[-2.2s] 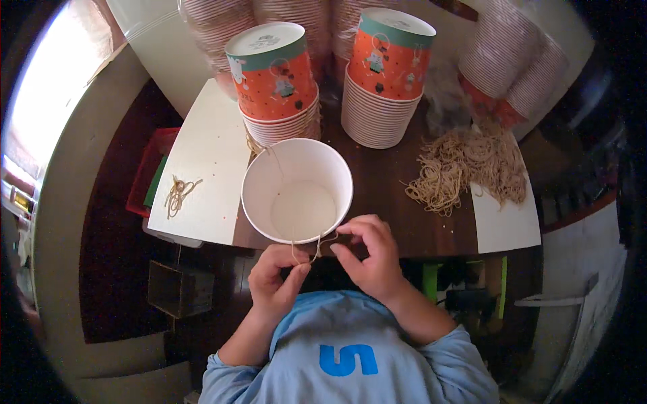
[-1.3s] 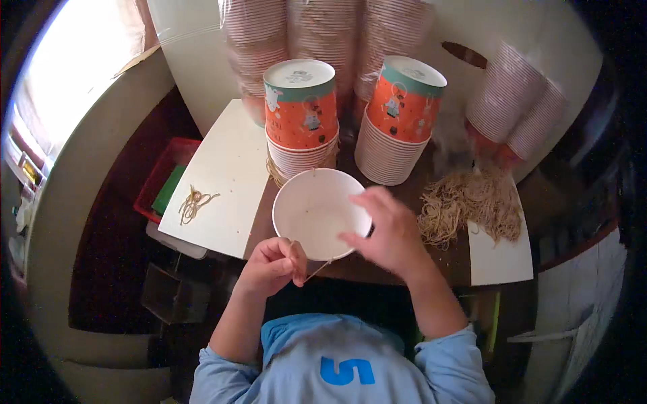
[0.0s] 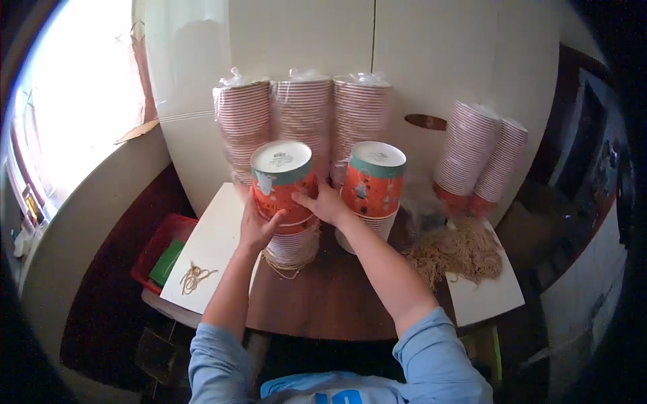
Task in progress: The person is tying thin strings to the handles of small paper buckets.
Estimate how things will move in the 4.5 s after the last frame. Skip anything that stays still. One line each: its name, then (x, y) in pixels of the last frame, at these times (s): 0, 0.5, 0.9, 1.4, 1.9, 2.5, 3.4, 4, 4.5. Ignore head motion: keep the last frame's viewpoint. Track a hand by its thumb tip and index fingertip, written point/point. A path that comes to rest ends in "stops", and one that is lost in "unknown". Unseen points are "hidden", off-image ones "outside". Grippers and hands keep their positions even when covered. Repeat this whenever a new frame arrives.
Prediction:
orange paper bucket with white inside: (373, 180) (370, 179) (375, 168) (413, 166) (331, 286) stops
thin tan string: hidden hidden hidden hidden (385, 283) (378, 299) (363, 328) (337, 348) (335, 341)
left hand: (284, 213)/(252, 185) (293, 277)/(271, 251) (294, 277)/(276, 254) (295, 281)/(278, 255) (329, 328)/(328, 320) (351, 355)/(354, 347) (302, 343)/(307, 348) (329, 345)/(335, 345) (320, 340)/(333, 345)
right hand: (293, 196)/(309, 173) (367, 178)/(378, 158) (379, 153)/(388, 140) (469, 176)/(466, 172) (389, 288)/(388, 284) (387, 298)/(389, 293) (416, 284)/(412, 279) (334, 359)/(328, 328) (344, 345)/(340, 339)

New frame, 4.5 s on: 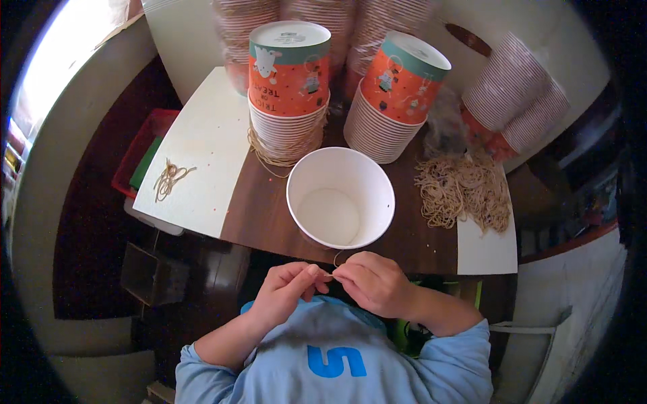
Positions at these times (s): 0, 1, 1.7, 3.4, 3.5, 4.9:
orange paper bucket with white inside: (340, 198) (340, 198) (340, 198) (340, 198) (340, 198) (330, 181)
thin tan string: (333, 272) (346, 254) (376, 241) (310, 246) (313, 246) (311, 237)
left hand: (314, 268)/(328, 275) (297, 227)/(298, 215) (280, 192)/(283, 184) (302, 265)/(304, 265) (303, 266)/(304, 265) (311, 244)/(307, 244)
right hand: (343, 278)/(340, 272) (330, 223)/(331, 216) (304, 187)/(304, 188) (314, 262)/(317, 258) (313, 262)/(316, 258) (320, 240)/(321, 234)

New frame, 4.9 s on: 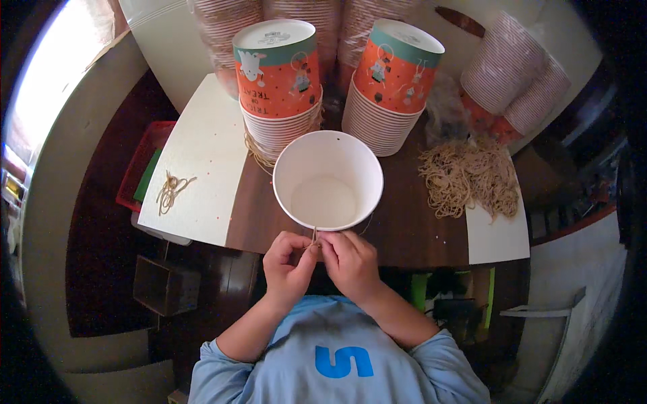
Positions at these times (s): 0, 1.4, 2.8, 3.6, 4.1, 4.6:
orange paper bucket with white inside: (328, 181) (292, 187) (289, 183) (336, 199) (361, 188) (361, 188)
thin tan string: (314, 239) (307, 242) (306, 257) (310, 260) (341, 248) (342, 255)
left hand: (315, 246)/(311, 246) (299, 249)/(297, 243) (296, 273)/(304, 271) (226, 286)/(241, 291) (291, 255)/(318, 273) (296, 277)/(312, 286)
right hand: (323, 242)/(324, 235) (316, 239)/(304, 237) (317, 252)/(319, 235) (392, 225)/(392, 220) (327, 294)/(321, 228) (351, 250)/(354, 248)

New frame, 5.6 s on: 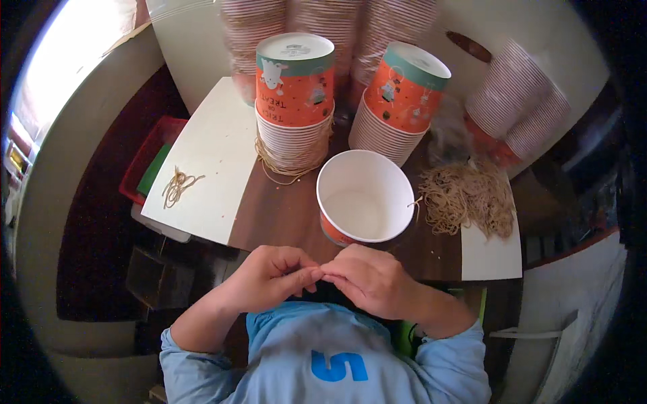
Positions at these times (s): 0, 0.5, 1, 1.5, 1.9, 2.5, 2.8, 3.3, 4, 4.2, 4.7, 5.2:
orange paper bucket with white inside: (365, 198) (365, 198) (365, 198) (365, 198) (360, 204) (359, 202) (360, 200) (360, 197) (347, 202) (358, 208) (358, 214) (354, 213)
thin tan string: (412, 205) (354, 231) (343, 228) (339, 227) (353, 234) (303, 224) (319, 233) (328, 229) (335, 250) (334, 247) (323, 250) (320, 250)
left hand: (318, 274)/(320, 279) (303, 191)/(307, 185) (306, 189)/(309, 181) (307, 188)/(310, 180) (301, 214)/(302, 219) (289, 245)/(291, 249) (304, 254)/(310, 248) (317, 253)/(322, 241) (325, 248)/(330, 235) (328, 254)/(332, 243) (318, 257)/(321, 254) (316, 262)/(318, 259)
right hand: (331, 279)/(329, 269) (335, 187)/(336, 188) (327, 184)/(329, 184) (323, 184)/(325, 187) (330, 206)/(324, 194) (331, 258)/(339, 248) (342, 244)/(345, 234) (349, 240)/(352, 231) (342, 263)/(347, 257) (340, 251)/(346, 244) (337, 263)/(339, 252) (331, 264)/(330, 251)

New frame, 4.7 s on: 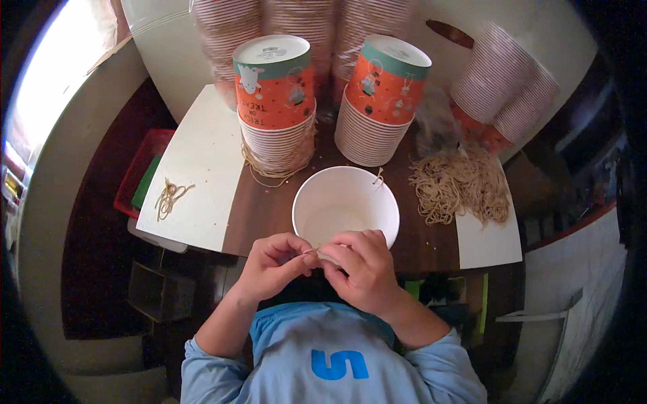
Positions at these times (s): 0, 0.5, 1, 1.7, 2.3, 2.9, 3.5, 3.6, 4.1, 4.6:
orange paper bucket with white inside: (346, 212) (342, 212) (334, 217) (307, 203) (282, 205) (284, 207) (285, 205) (287, 204) (292, 204) (294, 210)
thin tan string: (314, 250) (311, 251) (312, 270) (304, 258) (298, 261) (303, 260) (295, 258) (295, 258) (295, 258) (295, 274)
left hand: (310, 258)/(313, 254) (308, 264)/(310, 260) (300, 269)/(302, 267) (302, 266)/(298, 262) (296, 268)/(292, 263) (300, 269)/(297, 263) (289, 268)/(289, 265) (288, 267)/(288, 264) (287, 268)/(285, 266) (295, 292)/(290, 287)
right hand: (330, 263)/(330, 252) (324, 264)/(321, 251) (322, 281)/(325, 276) (315, 267)/(311, 258) (313, 256)/(304, 256) (312, 257)/(306, 255) (310, 258)/(303, 253) (307, 258)/(304, 253) (316, 258)/(323, 250) (301, 267)/(303, 261)

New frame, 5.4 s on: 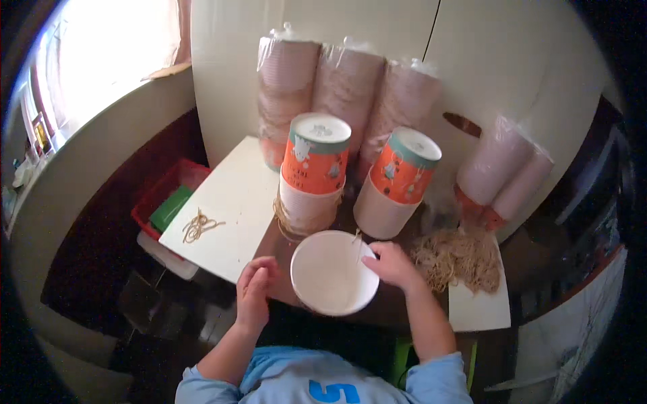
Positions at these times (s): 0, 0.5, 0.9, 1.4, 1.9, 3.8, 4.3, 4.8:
orange paper bucket with white inside: (335, 273) (313, 131) (320, 148) stops
orange paper bucket with white inside: (404, 167) (404, 167) (404, 167) (404, 167) (404, 167) (386, 226) (350, 263) (354, 262)
left hand: (268, 274)/(276, 265) (296, 180)/(258, 121) (310, 172)/(286, 139) (249, 197)/(257, 168) (258, 235)/(264, 199) (369, 272)/(378, 255) (330, 300)/(342, 295) (323, 299)/(335, 289)
right hand: (364, 259)/(366, 253) (348, 181)/(363, 136) (330, 162)/(347, 138) (550, 247)/(525, 194) (465, 168)/(459, 166) (432, 253)/(423, 250) (429, 254)/(432, 252) (444, 235)/(446, 236)

